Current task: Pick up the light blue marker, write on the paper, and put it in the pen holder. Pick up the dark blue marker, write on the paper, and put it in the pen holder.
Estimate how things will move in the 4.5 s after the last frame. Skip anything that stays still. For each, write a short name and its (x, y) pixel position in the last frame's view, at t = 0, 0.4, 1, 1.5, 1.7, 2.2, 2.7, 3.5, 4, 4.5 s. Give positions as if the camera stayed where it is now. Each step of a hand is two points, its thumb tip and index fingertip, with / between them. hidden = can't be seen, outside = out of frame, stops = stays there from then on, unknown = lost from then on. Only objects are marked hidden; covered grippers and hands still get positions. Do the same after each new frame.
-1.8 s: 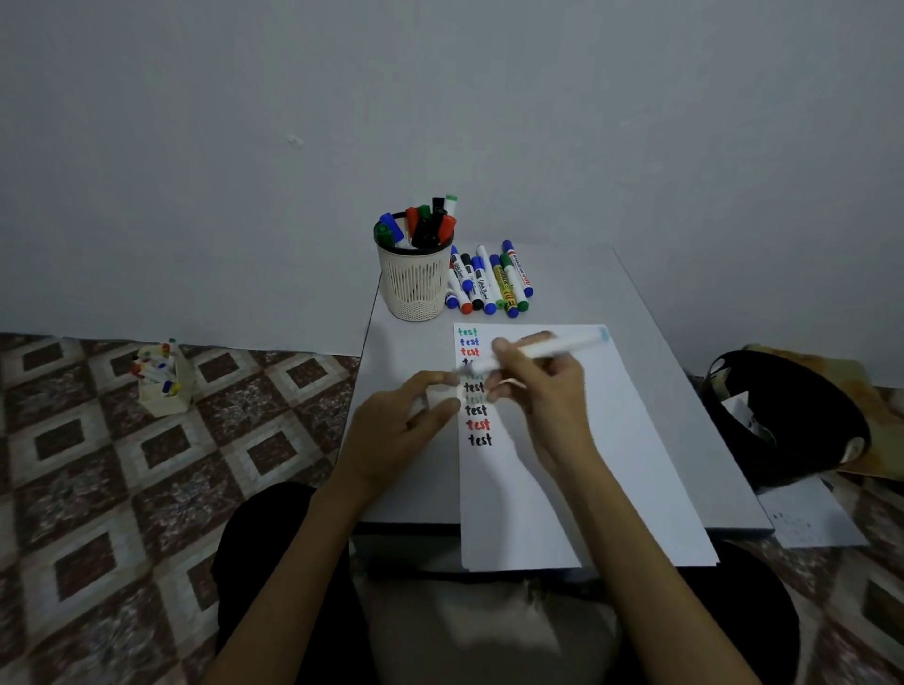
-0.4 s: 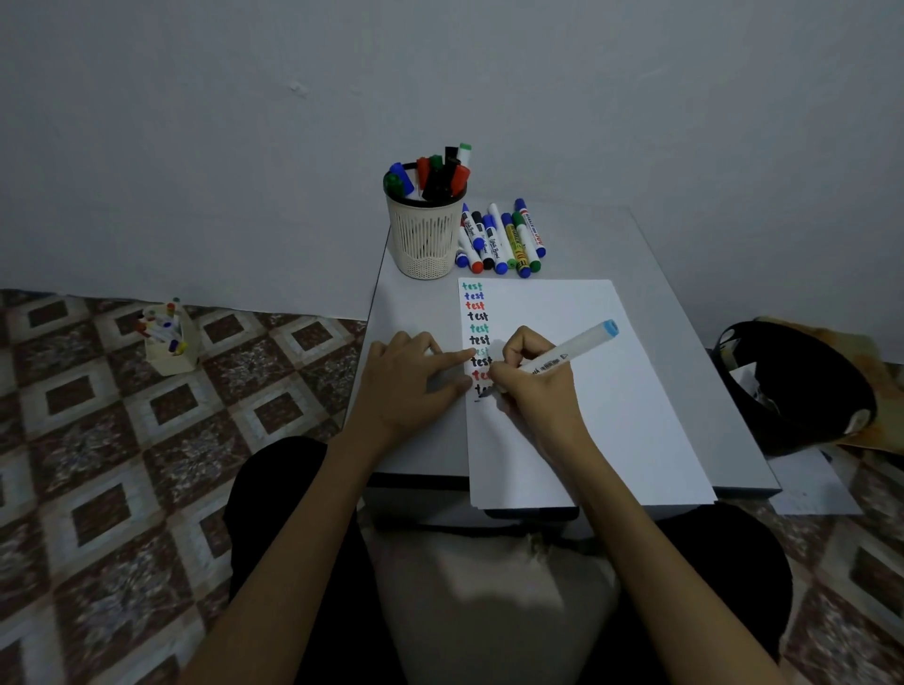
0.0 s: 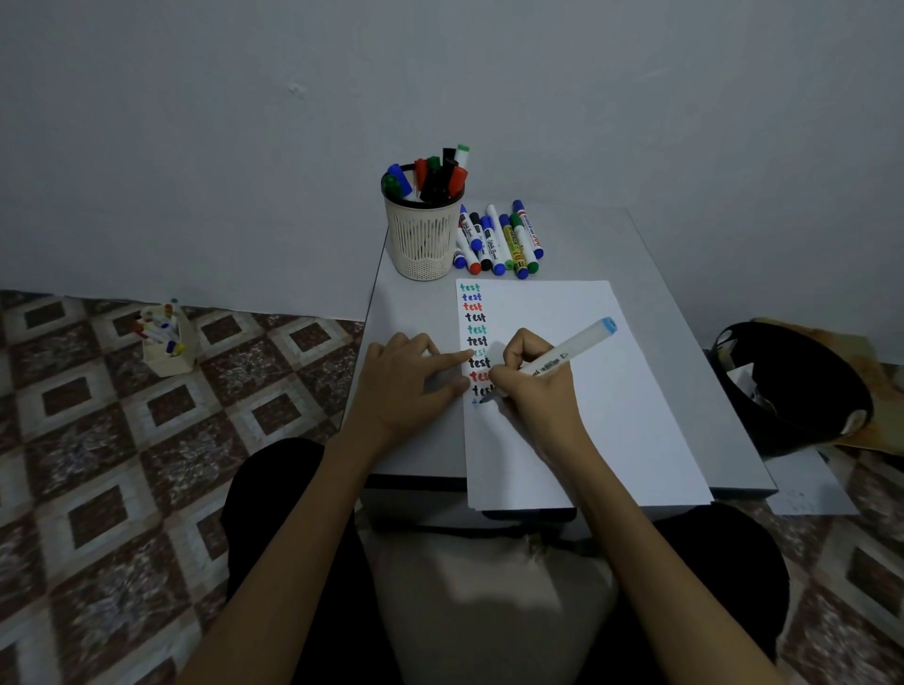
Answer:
light blue marker: (554, 356) (550, 359) (560, 357) (556, 355) (572, 354) (552, 346) (512, 347) (497, 356) (492, 153) (405, 174)
left hand: (468, 371)/(470, 342) (469, 370)/(469, 341) (469, 371)/(468, 342) (469, 374)/(468, 341) (439, 356)/(455, 326) (446, 353)/(442, 329) (444, 356)/(451, 333) (455, 351)/(456, 336) (460, 358)/(452, 316) (466, 372)/(464, 332)
right hand: (487, 374)/(508, 374) (486, 375)/(505, 376) (498, 371)/(520, 375) (500, 369)/(519, 373) (502, 360)/(530, 367) (525, 343)/(528, 335) (495, 345)/(502, 343) (501, 332)/(497, 322) (481, 153)/(522, 86) (421, 170)/(414, 152)

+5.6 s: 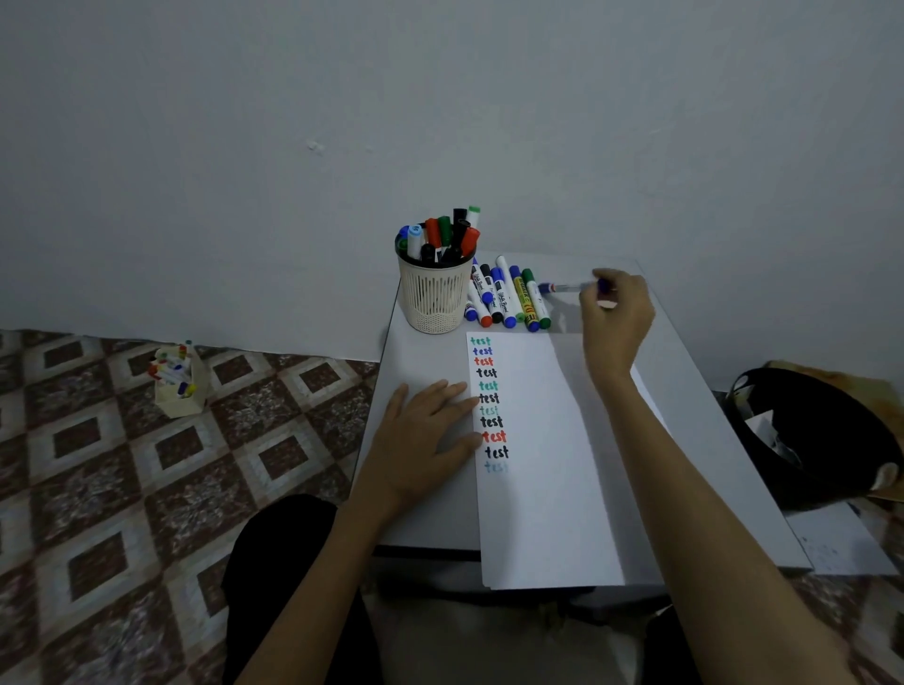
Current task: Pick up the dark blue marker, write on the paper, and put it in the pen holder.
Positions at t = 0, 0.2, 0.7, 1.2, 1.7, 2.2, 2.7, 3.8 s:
dark blue whiteboard marker: (576, 288) (580, 303) (503, 389) (505, 392) (497, 399) (576, 405) (581, 441) (554, 441)
left hand: (479, 433)/(476, 391) (481, 424)/(469, 376) (470, 413)/(478, 415) (472, 414)/(483, 420) (479, 412)/(487, 403) (483, 432)/(480, 413) (487, 440)/(481, 414) (489, 444)/(479, 412)
right hand: (593, 285)/(595, 273) (614, 278)/(611, 270) (481, 389)/(479, 386) (480, 387)/(475, 396) (482, 391)/(478, 388) (541, 379)/(537, 371) (508, 423)/(531, 428) (493, 451)/(518, 454)

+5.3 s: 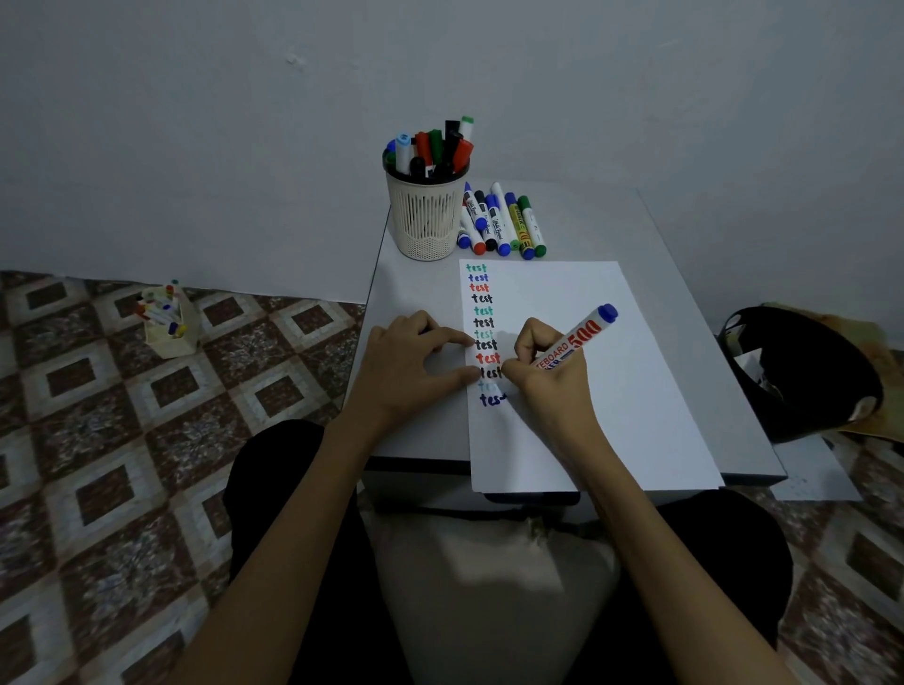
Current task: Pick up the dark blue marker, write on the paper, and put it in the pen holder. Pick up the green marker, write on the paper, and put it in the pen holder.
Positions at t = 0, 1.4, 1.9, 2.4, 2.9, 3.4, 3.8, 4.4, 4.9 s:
dark blue whiteboard marker: (562, 349) (514, 334) (505, 340) (474, 331) (486, 60) (421, 157) stops
white marker with green cap: (533, 225) (533, 225) (533, 225) (533, 225) (533, 225) (532, 221) (532, 218) (567, 214) (502, 324)
left hand: (481, 365)/(472, 336) (446, 344)/(453, 319) (452, 341)/(453, 320) (450, 332)/(449, 316) (464, 352)/(465, 310) (466, 354)/(464, 318) (467, 352)/(464, 317) (472, 359)/(472, 323) (481, 345)/(486, 311)
right hand: (507, 365)/(528, 369) (500, 327)/(509, 328) (498, 330)/(507, 334) (452, 342)/(455, 332) (498, 36)/outside (505, 134)/(494, 105) (533, 236)/(528, 236) (567, 225)/(575, 211) (504, 306)/(511, 311)

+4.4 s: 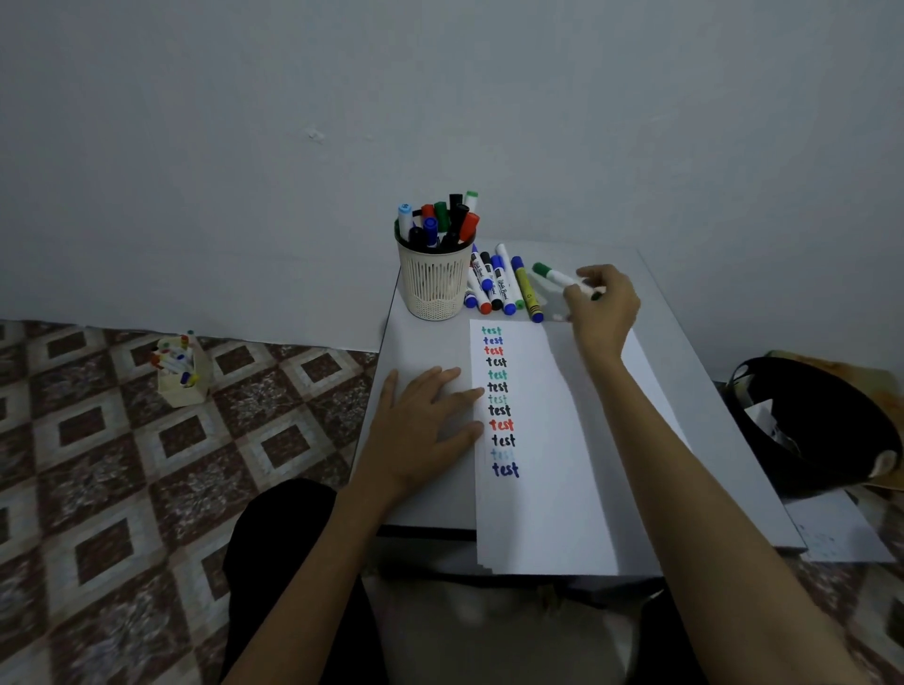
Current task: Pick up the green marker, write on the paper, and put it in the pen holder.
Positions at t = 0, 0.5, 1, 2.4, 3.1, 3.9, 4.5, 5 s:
white marker with green cap: (569, 282) (508, 396) (505, 390) (563, 445) (546, 451) (559, 448) (560, 446) (567, 440)
left hand: (480, 423)/(480, 384) (489, 411)/(493, 375) (477, 412)/(483, 410) (488, 445)/(479, 414) (487, 445)/(478, 414) (486, 446)/(478, 414) (487, 447)/(479, 414) (468, 433)/(478, 408)
right hand: (570, 288)/(577, 274) (511, 373)/(517, 378) (467, 394)/(474, 393) (502, 450)/(527, 453) (491, 456)/(515, 462) (503, 457)/(531, 461) (511, 455)/(539, 461) (508, 453)/(538, 455)

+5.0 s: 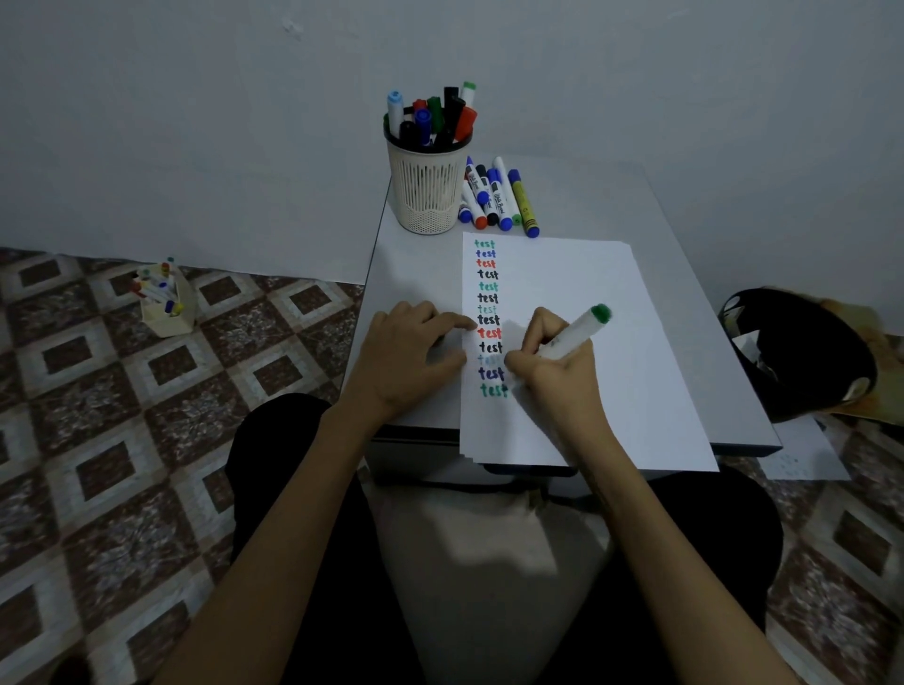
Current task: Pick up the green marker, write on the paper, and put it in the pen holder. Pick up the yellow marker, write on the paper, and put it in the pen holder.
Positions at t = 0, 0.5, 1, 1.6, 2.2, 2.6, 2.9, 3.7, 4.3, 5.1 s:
white marker with green cap: (562, 342) (551, 318) (501, 331) (487, 319) (501, 85) (441, 94) (441, 125) stops
yellow marker with blue cap: (523, 202) (523, 202) (523, 202) (523, 202) (523, 202) (523, 202) (523, 202) (541, 262) (498, 292) (512, 287)
left hand: (462, 338)/(472, 317) (453, 328)/(455, 306) (462, 332)/(469, 314) (452, 323)/(460, 304) (489, 370)/(484, 303) (488, 367)/(482, 306) (486, 363)/(479, 305) (480, 330)/(457, 270) (462, 321)/(473, 325) (461, 316)/(469, 307)
right hand: (502, 358)/(532, 359) (541, 315)/(539, 306) (504, 334)/(500, 322) (471, 321)/(470, 319) (493, 92)/(516, 19) (441, 77)/(452, 68) (535, 163)/(532, 150) (597, 231)/(585, 236) (473, 292)/(482, 294) (485, 284)/(507, 288)

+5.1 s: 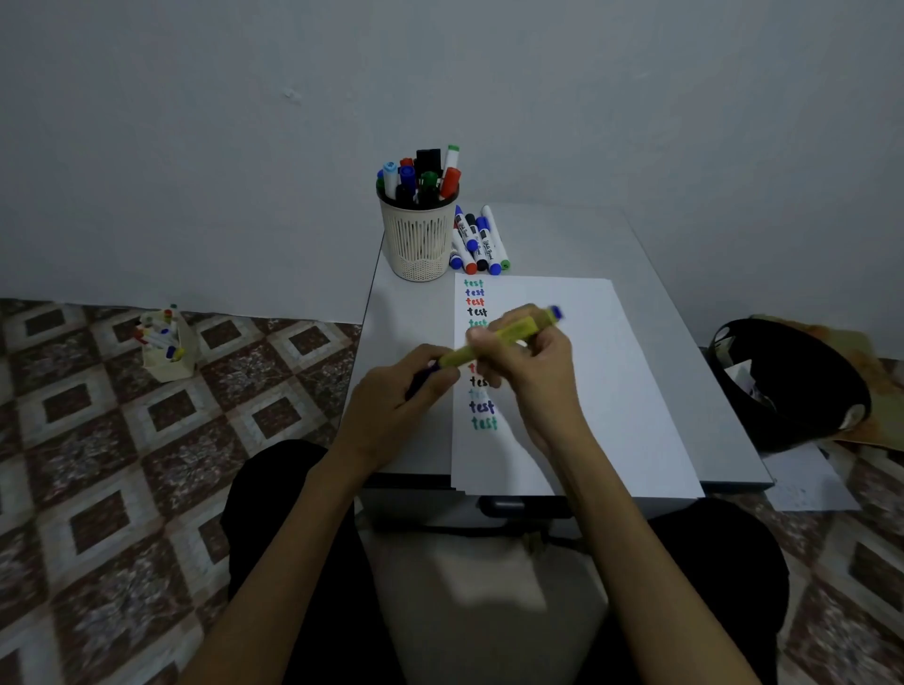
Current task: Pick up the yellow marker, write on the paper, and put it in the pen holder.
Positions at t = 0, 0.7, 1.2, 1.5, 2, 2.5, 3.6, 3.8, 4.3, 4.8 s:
yellow marker with blue cap: (497, 338) (573, 387) (551, 388) (545, 392) (549, 390) (552, 390) (559, 388) (582, 390) (524, 380) (493, 379)
left hand: (451, 365)/(458, 354) (469, 403)/(465, 367) (467, 417)/(464, 366) (467, 416)/(464, 368) (466, 417)/(463, 367) (468, 417)/(463, 368) (427, 388)/(460, 354) (441, 386)/(437, 324) (449, 388)/(451, 363) (432, 383)/(437, 361)
right hand: (473, 334)/(493, 337) (498, 384)/(521, 391) (482, 402)/(508, 410) (482, 410)/(505, 415) (485, 411)/(510, 417) (489, 415)/(515, 418) (493, 409)/(522, 413) (505, 370)/(541, 381) (500, 376)/(510, 375) (473, 367)/(485, 371)

